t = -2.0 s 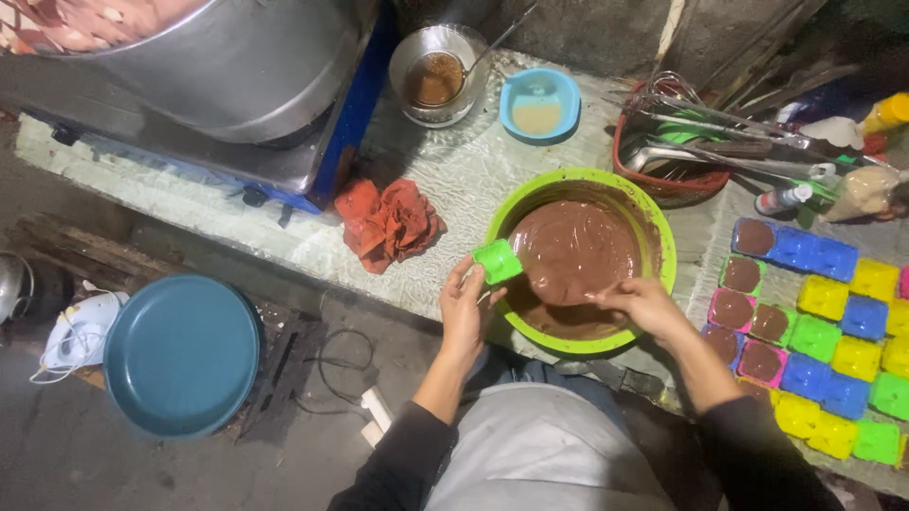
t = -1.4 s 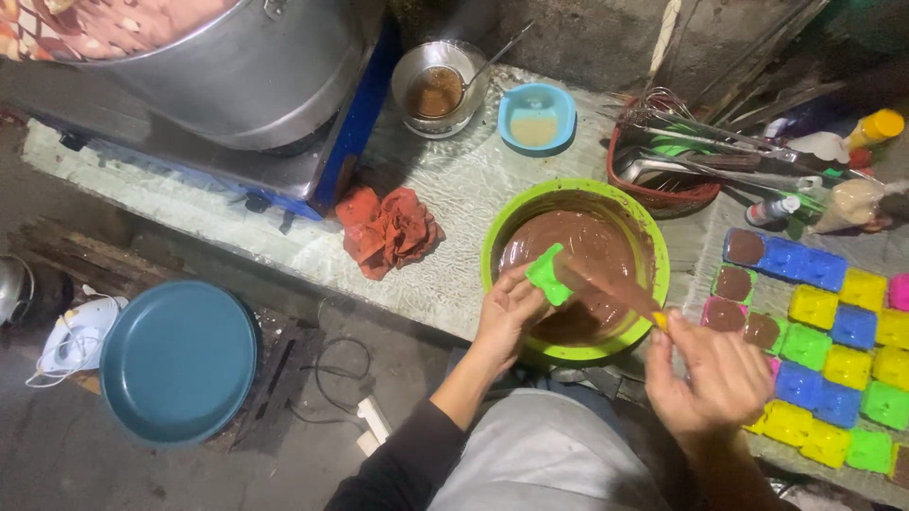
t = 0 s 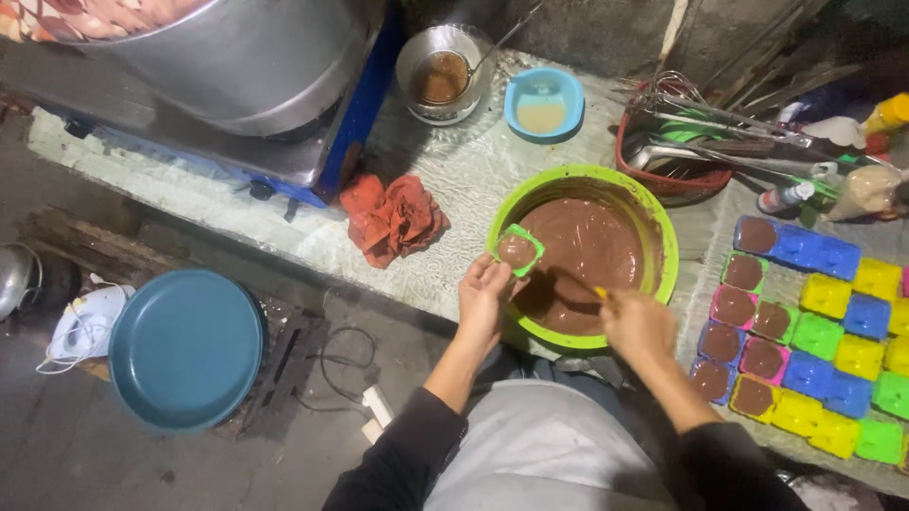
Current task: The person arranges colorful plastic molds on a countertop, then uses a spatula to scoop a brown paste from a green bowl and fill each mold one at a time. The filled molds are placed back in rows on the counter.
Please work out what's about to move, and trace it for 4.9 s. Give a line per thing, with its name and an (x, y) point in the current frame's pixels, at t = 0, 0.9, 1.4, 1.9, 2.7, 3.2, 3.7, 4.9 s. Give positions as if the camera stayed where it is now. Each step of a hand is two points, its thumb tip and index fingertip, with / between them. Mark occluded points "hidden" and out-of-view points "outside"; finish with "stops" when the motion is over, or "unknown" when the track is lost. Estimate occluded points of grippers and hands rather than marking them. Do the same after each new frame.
yellow-handled spatula: (585, 287) (569, 310) (637, 275) (614, 275) (645, 258) (607, 304) hidden (664, 305)
green plastic mold: (517, 250) (500, 245) (530, 251) (559, 267) (567, 270) (571, 276) (586, 292) (778, 282)
blue plastic mold: (797, 247) (797, 247) (797, 247) (797, 247) (797, 247) (797, 247) (797, 247) (773, 243)
left hand: (507, 266)/(501, 249) (488, 262)/(483, 247) (515, 268)/(510, 244) (544, 281)/(541, 251) (541, 274)/(556, 254) (542, 279)/(558, 260) (562, 292)/(571, 267) (534, 270)/(539, 257)
right hand: (608, 301)/(614, 291) (588, 324)/(594, 310) (651, 297)/(658, 283) (649, 302)/(655, 290) (674, 292)/(665, 281) (613, 323)/(617, 305) (577, 318)/(596, 260) (785, 240)/(790, 228)

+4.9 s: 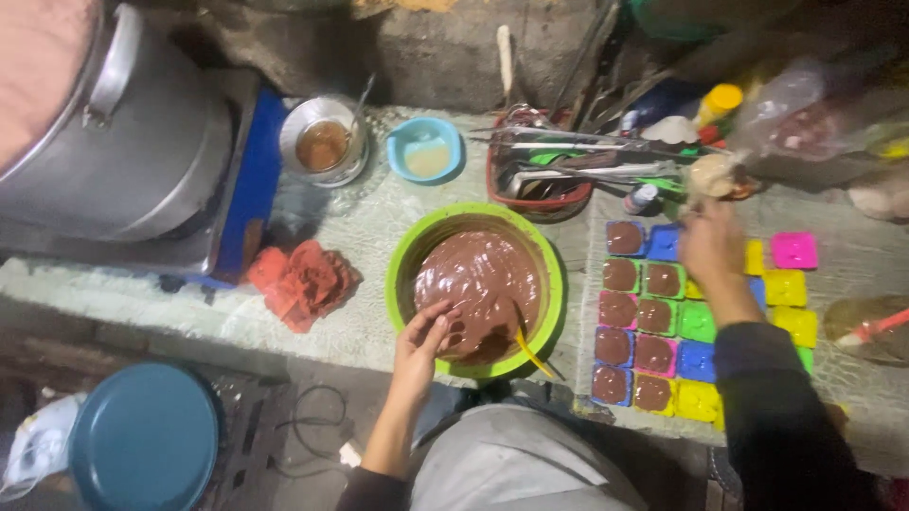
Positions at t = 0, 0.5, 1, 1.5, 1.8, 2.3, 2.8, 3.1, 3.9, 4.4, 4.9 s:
yellow-handled spatula: (521, 338) (521, 338) (508, 338) (499, 333) (483, 339) (485, 344) (474, 323) (420, 357) (437, 354) (514, 292) (465, 342)
blue plastic mold: (665, 243) (495, 338) (418, 316) (405, 319) (400, 320) (396, 319) (420, 319) (435, 324) (439, 329) (426, 317) (402, 306)
left hand: (442, 321)/(449, 305) (485, 334)/(488, 307) (417, 320)/(419, 303) (405, 322)/(404, 307) (401, 324)/(402, 309) (394, 323)/(397, 308) (423, 324)/(426, 303) (443, 329)/(444, 304) (446, 333)/(445, 305) (429, 321)/(433, 298) (404, 314)/(403, 297)
right hand: (683, 233)/(685, 220) (517, 320)/(515, 309) (540, 333)/(554, 323) (544, 318)/(546, 316) (521, 330)/(525, 324) (516, 334)/(526, 332) (542, 326)/(544, 311) (519, 354)/(513, 340) (520, 348)/(515, 342) (555, 305)/(560, 297) (498, 346)/(501, 340)

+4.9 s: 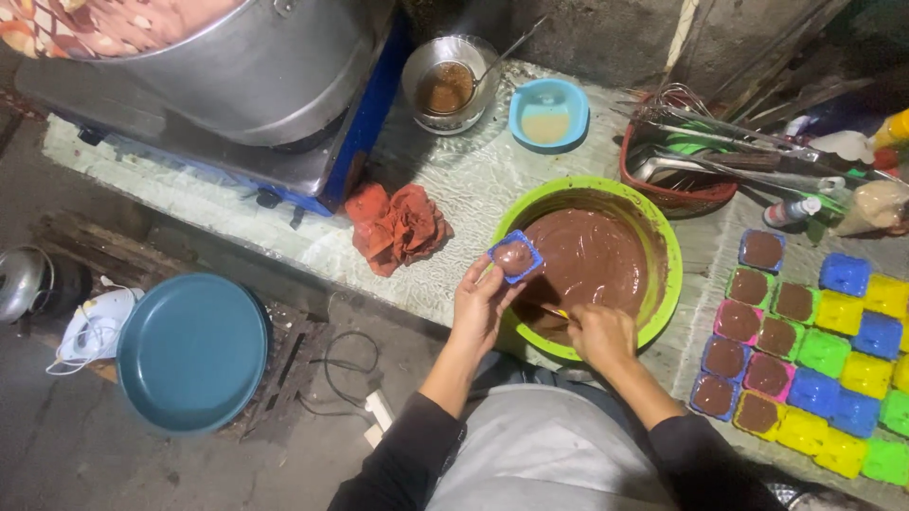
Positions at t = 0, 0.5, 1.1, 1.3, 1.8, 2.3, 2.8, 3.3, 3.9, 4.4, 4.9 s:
yellow-handled spatula: (554, 309) (574, 314) (618, 276) (617, 279) (619, 281) (635, 281) (618, 305) (614, 307) stops
blue plastic mold: (514, 257) (505, 253) (555, 274) (555, 275) (555, 275) (557, 276) (561, 273) (614, 279) (797, 242) (794, 251) (794, 251)
blue plastic mold: (844, 274) (844, 274) (844, 274) (844, 274) (844, 274) (844, 274) (844, 274) (844, 274) (824, 264) (811, 257) (674, 287)
left hand: (497, 269)/(493, 253) (489, 265)/(484, 250) (535, 285)/(533, 256) (538, 287)/(534, 256) (539, 285)/(535, 256) (542, 285)/(541, 258) (538, 281)/(542, 258) (577, 297)/(571, 267) (579, 287)/(571, 268) (564, 288)/(557, 271) (581, 286)/(582, 272)
right hand: (574, 323)/(577, 319) (597, 323)/(603, 318) (644, 304)/(652, 291) (647, 306)/(652, 295) (650, 308)/(659, 297) (663, 305)/(671, 293) (634, 313)/(633, 303) (586, 307)/(619, 261) (767, 269)/(786, 226) (813, 257)/(815, 238) (694, 279)/(689, 268)

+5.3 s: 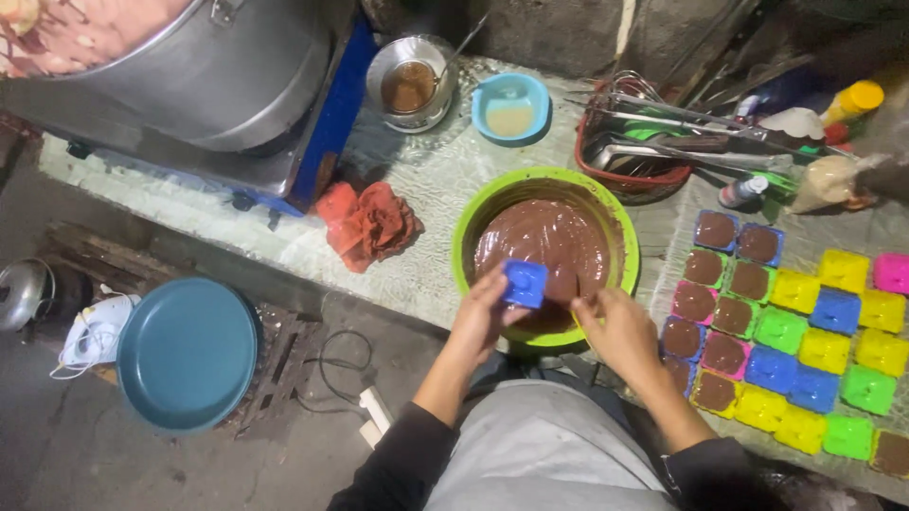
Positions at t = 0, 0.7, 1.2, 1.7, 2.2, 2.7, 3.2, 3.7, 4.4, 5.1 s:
yellow-handled spatula: (577, 302) (593, 238) (578, 267) (536, 301) (552, 298) (554, 290) (553, 292) (565, 296) (577, 284) (546, 306)
blue plastic mold: (523, 284) (463, 281) (455, 276) (462, 273) (455, 268) (509, 277) (515, 281) (508, 279) (481, 268) (465, 265)
left hand: (503, 279)/(514, 266) (442, 280)/(458, 266) (435, 281)/(448, 268) (441, 277)/(454, 265) (436, 275)/(447, 264) (494, 287)/(500, 269) (499, 289)/(506, 272) (494, 289)/(501, 270) (470, 279)/(479, 263) (453, 277)/(460, 262)
right hand: (575, 303)/(591, 296) (611, 255)/(614, 249) (602, 290)/(608, 284) (552, 316)/(559, 308) (574, 307)/(573, 307) (587, 317)/(592, 302) (586, 325)/(588, 307) (597, 332)/(602, 318) (586, 311)/(599, 297) (557, 322)/(570, 307)

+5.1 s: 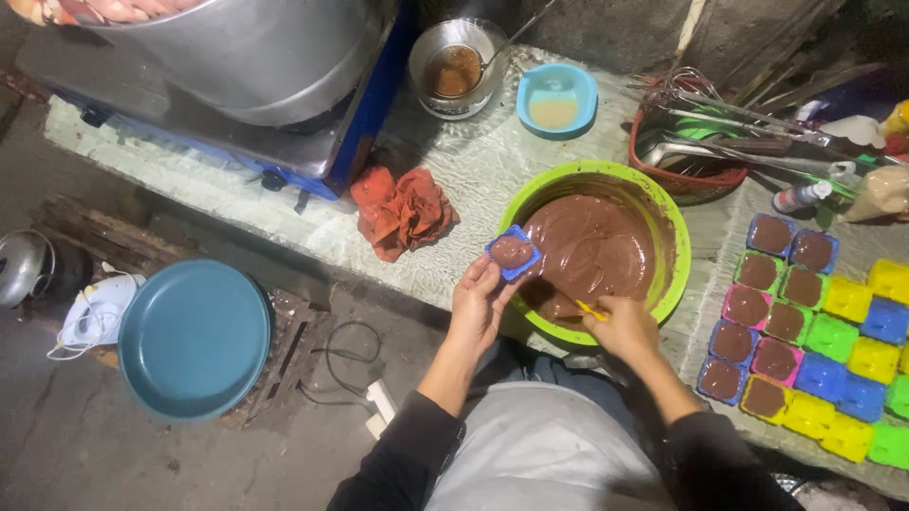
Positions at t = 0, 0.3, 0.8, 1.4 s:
yellow-handled spatula: (575, 302) (619, 289) (610, 283) (634, 274)
blue plastic mold: (513, 253) (525, 255) (558, 267) (559, 261)
left hand: (494, 265)/(499, 251) (507, 266)/(512, 249) (541, 277)/(541, 258) (538, 273)/(543, 253)
right hand: (588, 318)/(600, 304) (646, 312)/(645, 304) (645, 312)/(651, 298) (658, 309)/(666, 293)

